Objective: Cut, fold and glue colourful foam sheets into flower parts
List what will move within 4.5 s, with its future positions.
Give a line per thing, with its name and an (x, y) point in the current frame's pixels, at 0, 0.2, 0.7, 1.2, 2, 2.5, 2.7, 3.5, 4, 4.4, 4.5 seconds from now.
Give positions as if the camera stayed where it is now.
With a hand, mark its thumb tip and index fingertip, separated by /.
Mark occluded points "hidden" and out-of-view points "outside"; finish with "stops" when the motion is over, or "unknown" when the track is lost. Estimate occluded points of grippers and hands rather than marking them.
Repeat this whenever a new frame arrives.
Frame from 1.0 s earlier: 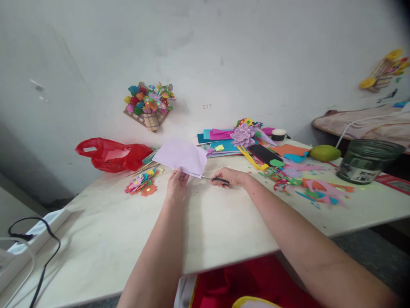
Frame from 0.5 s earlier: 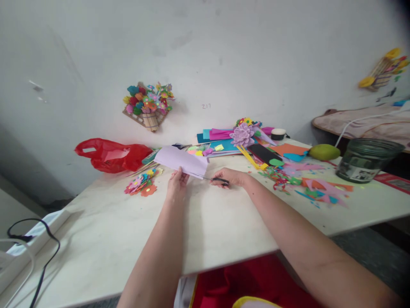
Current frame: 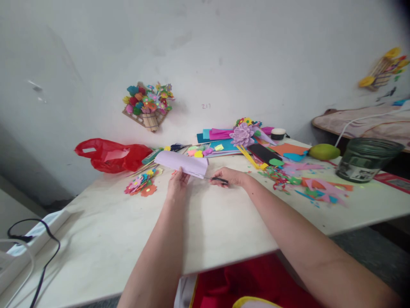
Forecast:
lilac foam sheet: (182, 163) (183, 163) (182, 165) (187, 167) stops
right hand: (210, 183)/(211, 185) (210, 184)/(210, 185) (213, 185)/(211, 185) (211, 184)/(211, 185) (212, 183)/(210, 184) (212, 183)/(211, 184) (212, 183)/(211, 184) (211, 184)/(213, 185) (211, 183)/(212, 182) (211, 183)/(210, 176) (211, 183)/(209, 176)

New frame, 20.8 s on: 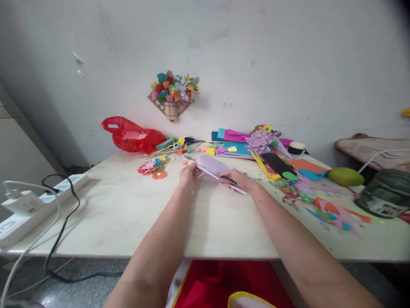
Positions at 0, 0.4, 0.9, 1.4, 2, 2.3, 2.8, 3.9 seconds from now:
lilac foam sheet: (214, 165) (215, 165) (215, 168) (216, 165) (217, 166) (218, 166) (240, 172) (240, 172)
narrow lilac foam strip: hidden hidden hidden hidden (224, 181) (224, 182) (227, 186) (228, 188)
left hand: (197, 163)/(197, 163) (197, 163)/(197, 163) (196, 162)/(196, 163) (199, 163)/(198, 164) (198, 164)/(197, 164) (203, 166)/(202, 166) (207, 168)/(206, 169) (209, 170)/(208, 170)

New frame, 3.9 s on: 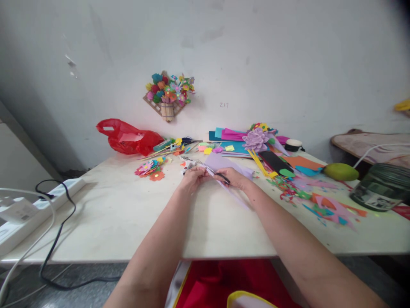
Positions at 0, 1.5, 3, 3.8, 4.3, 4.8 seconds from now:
narrow lilac foam strip: (226, 187) (220, 186) (220, 186) (214, 180) (209, 176) (195, 168)
left hand: (206, 170)/(205, 170) (201, 167)/(201, 167) (208, 165)/(206, 168) (190, 159)/(192, 162) (198, 161)/(198, 164) (186, 160)/(186, 162)
right hand: (214, 177)/(220, 181) (216, 175)/(217, 173) (209, 175)/(211, 181) stops

